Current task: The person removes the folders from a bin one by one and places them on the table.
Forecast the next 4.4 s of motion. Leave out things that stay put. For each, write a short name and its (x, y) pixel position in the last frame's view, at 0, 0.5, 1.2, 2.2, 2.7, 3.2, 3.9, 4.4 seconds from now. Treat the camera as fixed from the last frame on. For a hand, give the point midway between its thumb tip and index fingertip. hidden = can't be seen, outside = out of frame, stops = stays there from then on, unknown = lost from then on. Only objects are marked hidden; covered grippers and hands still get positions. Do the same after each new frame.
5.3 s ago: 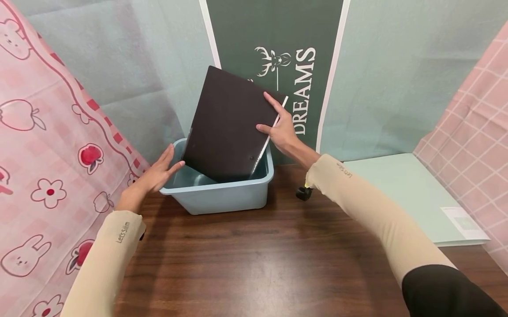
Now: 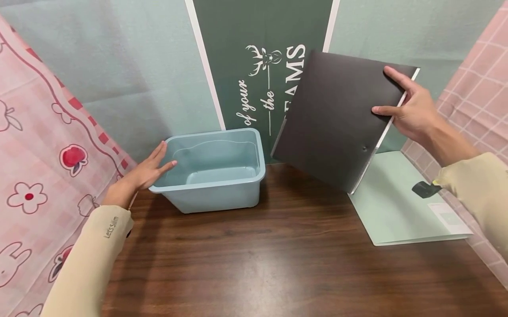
black folder: (340, 121) (336, 140) (327, 164) (318, 192) (315, 199) (313, 202) (313, 203) hidden
right hand: (386, 89) (374, 101) (357, 125) (334, 155) (330, 164) (328, 169) (327, 172) unknown

